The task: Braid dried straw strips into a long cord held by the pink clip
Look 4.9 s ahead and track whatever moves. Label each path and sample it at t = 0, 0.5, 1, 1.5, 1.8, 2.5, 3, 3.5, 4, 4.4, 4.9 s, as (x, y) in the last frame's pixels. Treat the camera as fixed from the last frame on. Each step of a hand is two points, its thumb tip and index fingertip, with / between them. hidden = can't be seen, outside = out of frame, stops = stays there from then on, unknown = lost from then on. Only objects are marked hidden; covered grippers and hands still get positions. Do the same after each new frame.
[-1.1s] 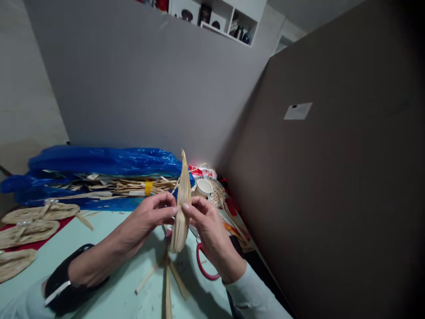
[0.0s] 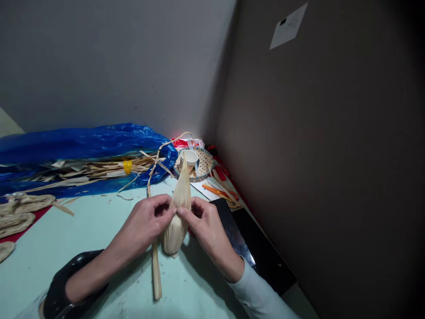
pale dried straw strip: (179, 209) (179, 206) (181, 198) (217, 191) (218, 186) (180, 210) (179, 211) (177, 213) (192, 199) (280, 180) (223, 197)
pale dried straw strip: hidden hidden hidden (140, 210) (118, 194) (156, 191) (162, 191) (166, 193) (157, 191) (148, 190) (173, 199)
thin dried straw strip: hidden hidden hidden hidden hidden hidden hidden hidden hidden (165, 207) (218, 169)
left hand: (179, 210)/(176, 215) (179, 209)/(173, 217) (172, 201)/(171, 205) (143, 183)/(130, 182) (107, 162)/(91, 169) (183, 203)/(180, 202) (182, 206)/(179, 207) (180, 211)/(176, 213) (176, 202)/(171, 205) (170, 197)/(162, 201) (193, 211)/(192, 221)
right hand: (177, 207)/(179, 214) (178, 206)/(181, 216) (172, 211)/(173, 217) (214, 180)/(214, 187) (221, 177)/(218, 182) (179, 203)/(178, 205) (178, 207)/(182, 209) (171, 211)/(181, 210) (196, 203)/(194, 205) (273, 177)/(266, 183) (220, 189)/(222, 197)

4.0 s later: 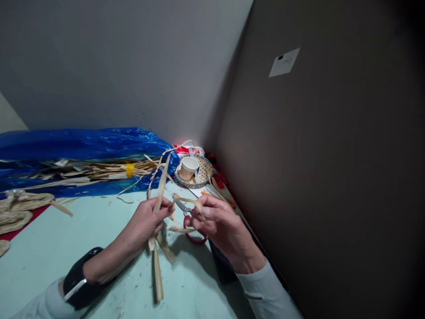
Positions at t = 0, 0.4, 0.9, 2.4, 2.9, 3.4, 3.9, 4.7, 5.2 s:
pale dried straw strip: (194, 205) (275, 191) (222, 205) (226, 207) stops
pale dried straw strip: (160, 195) (151, 194) (176, 204) (189, 293) (180, 283) (173, 227) (150, 234) (155, 232) (151, 238)
thin dried straw strip: hidden (165, 212) (218, 177) (239, 215) stops
left hand: (178, 207)/(172, 210) (173, 202)/(164, 205) (195, 216)/(193, 226) (150, 230)/(146, 234) (152, 224)/(150, 230) (161, 228)/(156, 232) (159, 225)/(157, 231) (156, 225)/(155, 233) (159, 225)/(156, 236)
right hand: (201, 208)/(198, 211) (270, 189)/(264, 194) (221, 197)/(222, 204) (161, 233)/(165, 237) (153, 231)/(157, 241) (163, 231)/(164, 235) (153, 238)/(150, 264) (154, 236)/(151, 260) (148, 244)/(146, 263)

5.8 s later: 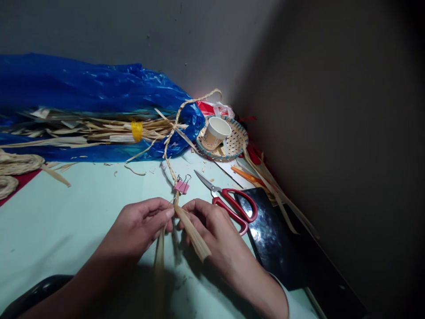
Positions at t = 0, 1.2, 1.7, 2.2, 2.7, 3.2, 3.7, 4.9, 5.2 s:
pale dried straw strip: (160, 253) hidden hidden (148, 253) (148, 257) (148, 261) (147, 265) hidden hidden
left hand: (181, 210)/(176, 220) (178, 207)/(171, 223) (178, 207)/(174, 229) (185, 211)/(174, 222) (184, 207)/(174, 218) (183, 213)/(174, 220) (182, 209)/(173, 218) (165, 219)/(165, 230) (163, 235)/(173, 233)
right hand: (183, 212)/(176, 225) (184, 214)/(182, 220) (181, 207)/(182, 222) (180, 209)/(178, 223) (188, 219)/(181, 232) (175, 245)/(164, 246) (181, 215)/(179, 220) (174, 214)/(169, 233) (176, 215)/(178, 233)

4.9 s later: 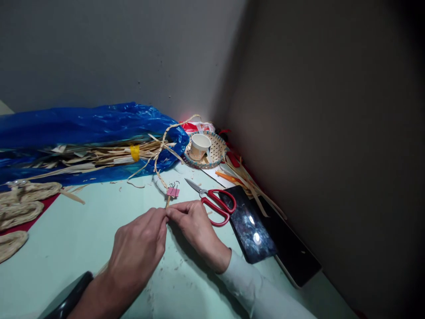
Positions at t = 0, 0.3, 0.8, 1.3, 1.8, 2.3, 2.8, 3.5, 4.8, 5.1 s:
pale dried straw strip: hidden hidden (169, 265) (182, 261) (184, 261) (185, 265) (187, 271) (182, 282) hidden hidden
left hand: (162, 217)/(164, 227) (162, 228)/(170, 229) (170, 210)/(170, 210) (177, 212)/(173, 218) (173, 213)/(170, 223) (176, 214)/(170, 224) (175, 214)/(170, 223) (168, 220)/(171, 229) (177, 215)/(173, 225) (174, 217)/(173, 222)
right hand: (169, 211)/(166, 225) (171, 212)/(173, 225) (172, 212)/(168, 225) (172, 213)/(169, 227) (175, 216)/(174, 227) (182, 235)/(171, 234) (175, 213)/(172, 211) (173, 216)/(173, 236) (182, 238)/(177, 238) (170, 251)/(165, 244)

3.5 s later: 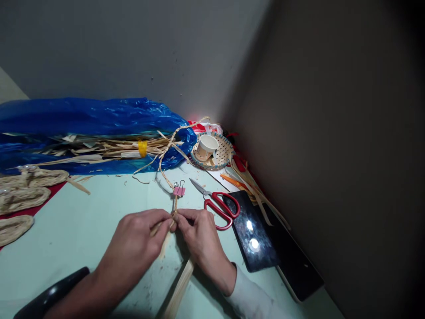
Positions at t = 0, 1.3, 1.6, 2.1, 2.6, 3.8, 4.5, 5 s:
pale dried straw strip: (254, 193) (254, 193) (254, 193) (254, 193) (254, 193) (254, 193) (254, 193) (250, 179)
pale dried straw strip: (182, 284) hidden hidden (165, 284) (153, 282) (130, 290) (141, 274) (142, 269)
thin dried straw strip: (267, 202) (267, 202) (267, 202) (267, 202) (267, 202) (267, 202) (267, 202) (254, 178)
left hand: (172, 219)/(174, 229) (181, 215)/(176, 224) (178, 216)/(177, 222) (178, 217)/(176, 221) (174, 219)/(172, 221) (186, 218)/(179, 224) (179, 215)/(173, 206) (178, 215)/(178, 210)
right hand: (177, 216)/(176, 235) (184, 239)/(179, 238) (171, 251)/(167, 243) (179, 223)/(176, 229) (176, 218)/(172, 231) (177, 220)/(166, 232) (208, 202)/(206, 209) (258, 188)/(254, 191)

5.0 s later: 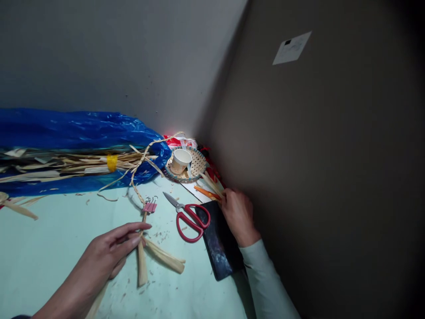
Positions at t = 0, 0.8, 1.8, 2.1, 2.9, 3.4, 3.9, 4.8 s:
pale dried straw strip: (219, 190) (234, 177) (161, 233) (162, 238) (164, 250) (159, 252) (167, 230) (151, 244)
pale dried straw strip: (98, 301) (97, 303) outside (87, 317) (89, 311) (89, 312) (94, 299) hidden
thin dried straw strip: (222, 189) (231, 171) (173, 221) (174, 224) (175, 229) (229, 221) stops
left hand: (146, 231)/(148, 226) (146, 234)/(147, 230) (147, 234)/(150, 230) (147, 232)/(150, 229) (145, 241)/(149, 243) (142, 241)/(147, 245) (145, 230)/(147, 223) (144, 231)/(143, 220)
right hand: (226, 197)/(224, 200) (237, 183)/(230, 180) (163, 230)/(170, 241) (167, 245)/(169, 256) (179, 234)/(181, 250) (174, 228)/(172, 225) (164, 233)/(163, 244) (156, 254)/(155, 266)

